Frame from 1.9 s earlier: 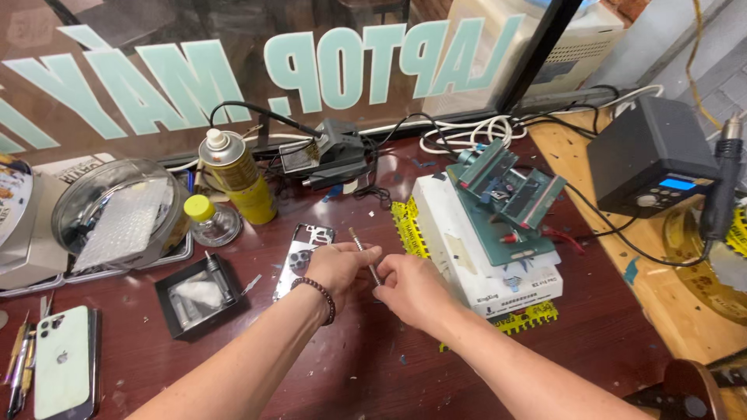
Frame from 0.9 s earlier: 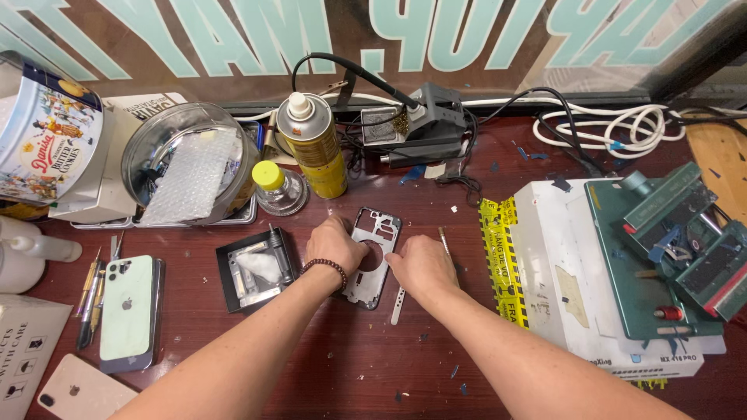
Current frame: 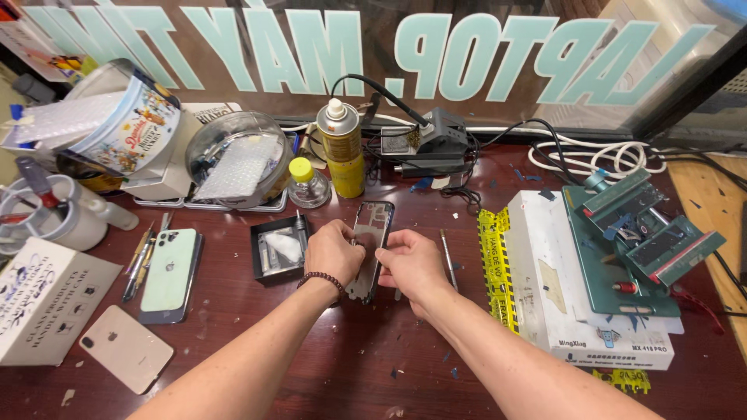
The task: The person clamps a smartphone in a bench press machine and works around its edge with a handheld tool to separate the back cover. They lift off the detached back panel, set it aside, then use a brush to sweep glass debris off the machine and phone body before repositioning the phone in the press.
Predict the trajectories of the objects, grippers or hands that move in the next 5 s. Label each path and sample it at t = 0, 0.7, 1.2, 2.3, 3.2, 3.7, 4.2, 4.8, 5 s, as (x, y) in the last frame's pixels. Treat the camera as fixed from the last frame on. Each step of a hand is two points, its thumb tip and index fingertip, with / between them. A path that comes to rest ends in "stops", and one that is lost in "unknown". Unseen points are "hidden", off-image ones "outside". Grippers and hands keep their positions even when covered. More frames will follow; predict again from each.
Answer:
detached phone back panel with round cutout: (369, 249) (240, 269) (235, 268) (223, 269) (222, 279) stops
mint green phone back cover: (169, 270) (169, 270) (169, 270) (169, 270) (195, 265) (194, 271) (190, 256) (201, 256) (199, 260)
dark purple iPhone: (163, 316) (163, 316) (163, 316) (163, 316) (163, 316) (199, 275) (213, 258) (224, 269) (222, 255)
left hand: (358, 248)/(350, 240) (207, 238)/(207, 229) (257, 261)/(262, 250) (263, 269)/(263, 263) (233, 286)/(211, 275) (212, 277)/(223, 274) (204, 266)/(217, 262) (212, 263)/(220, 260) (210, 272)/(219, 267)
right hand: (378, 251)/(379, 247) (291, 257)/(293, 250) (297, 261)/(306, 247) (360, 232)/(364, 229) (266, 275)/(269, 276) (250, 290)/(260, 290) (281, 269)/(288, 265) (278, 279)/(287, 276) (283, 267)/(293, 264)

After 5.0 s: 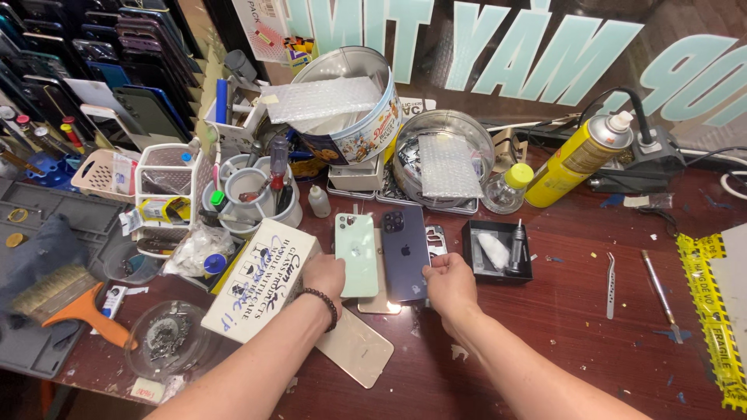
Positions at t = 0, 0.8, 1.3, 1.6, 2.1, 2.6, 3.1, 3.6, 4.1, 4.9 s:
mint green phone back cover: (356, 254) (378, 262) stops
dark purple iPhone: (405, 253) (505, 226) outside outside (542, 283) (607, 319) (674, 320) stops
orange-handled paintbrush: (77, 306) (77, 306) (77, 306) (77, 306) (77, 306) (77, 306) (77, 306) (77, 306) (77, 306) (140, 302)
left hand: (341, 265)/(348, 261) (466, 219)/(473, 217) (715, 230)/(709, 206) (707, 225)/(714, 191) (514, 275)/(511, 257) (586, 254)/(561, 269) (611, 237)/(614, 256) (481, 216)/(490, 226) (334, 193)/(339, 198) (160, 295)/(170, 288)
right hand: (425, 268)/(431, 266) (525, 253)/(522, 248) outside outside (700, 315)/(675, 308) (686, 274)/(642, 269) (639, 238)/(622, 237) (487, 218)/(485, 211) (341, 191)/(335, 186) (237, 210)/(237, 206)

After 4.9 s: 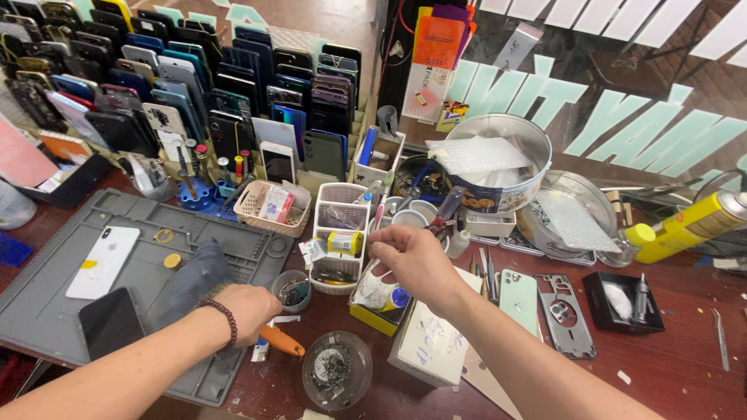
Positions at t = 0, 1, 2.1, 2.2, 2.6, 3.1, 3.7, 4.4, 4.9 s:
orange-handled paintbrush: (266, 333) outside outside outside outside outside outside outside outside
left hand: (258, 325)/(266, 318) outside outside outside outside (700, 338)/(688, 333) outside outside outside
right hand: (374, 249)/(366, 244) outside outside outside outside outside outside outside outside

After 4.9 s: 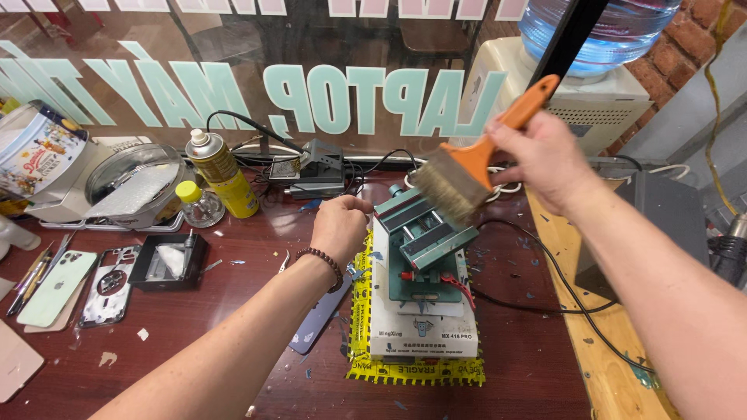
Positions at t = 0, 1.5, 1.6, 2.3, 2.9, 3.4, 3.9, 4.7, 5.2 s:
orange-handled paintbrush: (476, 159) (503, 162) (474, 171) (486, 175) (514, 161) (500, 161) (448, 174) (480, 172) (481, 159)
left hand: (355, 220)/(371, 211) (383, 212)/(380, 212) (380, 213)/(378, 214) (379, 213)/(376, 213) (378, 212)/(376, 212) (380, 211)/(377, 210) stops
right hand: (493, 126)/(487, 128) (518, 132)/(514, 137) (495, 142)/(492, 149) (498, 153)/(493, 156) (521, 132)/(517, 134) (507, 128)/(507, 134) (469, 144)/(463, 151) (495, 150)/(487, 149) (483, 143)/(476, 139)

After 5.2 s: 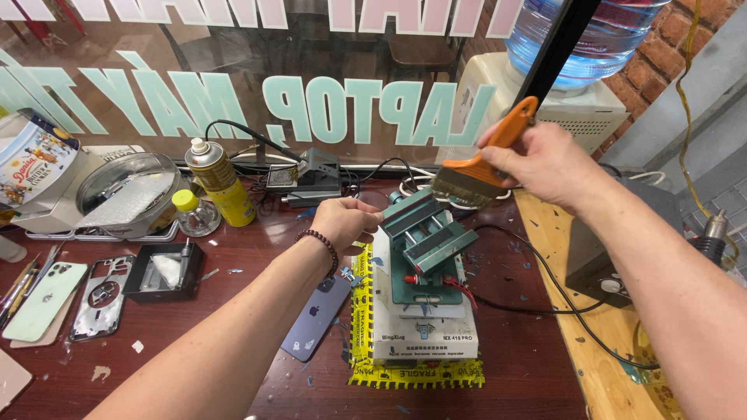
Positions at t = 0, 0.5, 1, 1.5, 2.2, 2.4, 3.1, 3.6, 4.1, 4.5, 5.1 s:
dark purple iPhone: (314, 316) (314, 316) (314, 316) (314, 316) (327, 299) (317, 293) (436, 220) (418, 222) (418, 226) (417, 229) (424, 225)
orange-handled paintbrush: (481, 167) (452, 179) (365, 189) (212, 325) (235, 344) stops
green rotating phone clamp fixture: (426, 230) (427, 237) (445, 246) (445, 246) (445, 246) (445, 246) (445, 246) (445, 246) (445, 246) (445, 246) (449, 256)
left hand: (381, 220)/(377, 218) (383, 218)/(377, 218) (311, 194)/(329, 213) (234, 320)/(236, 325) (332, 331)/(311, 297) (323, 311)/(302, 274) (436, 254)/(411, 188) (398, 266)/(374, 224) (398, 269)/(374, 234) (383, 234)/(356, 208) (426, 263)/(397, 187)
right hand: (477, 152)/(470, 148) (468, 157)/(461, 153) (379, 199)/(369, 181) (321, 263)/(317, 252) (399, 269)/(390, 265) (455, 245)/(442, 241) (450, 200)/(448, 202) (447, 196)/(443, 195) (444, 200)/(444, 203) (477, 228)/(474, 233) (452, 302)/(456, 294)

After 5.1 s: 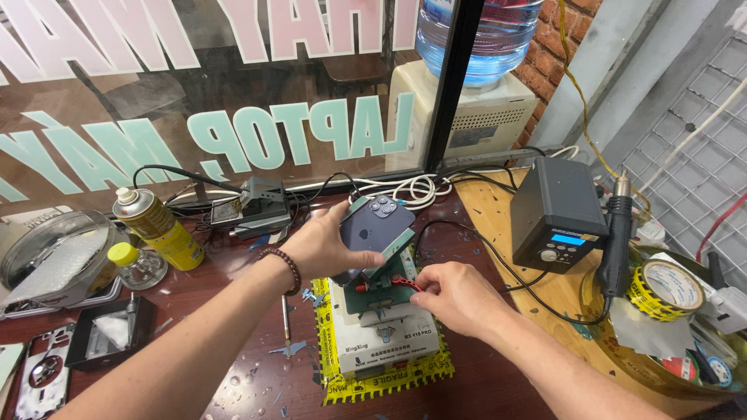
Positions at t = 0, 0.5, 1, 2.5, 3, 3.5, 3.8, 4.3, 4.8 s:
left hand: (383, 267)/(344, 200) (383, 284)/(346, 200) (387, 281)/(342, 210) (341, 204)/(349, 210) (313, 235)/(318, 232) (330, 212)/(332, 213) (338, 211)/(343, 211) (328, 251)/(330, 256) (332, 242)/(332, 250)
right hand: (415, 301)/(418, 291) (418, 278)/(415, 272) (423, 281)/(440, 283) (401, 244)/(414, 255) (439, 267)/(429, 252) (405, 305)/(418, 300) (414, 275)/(414, 267) (416, 265)/(428, 261) (422, 269)/(438, 270)

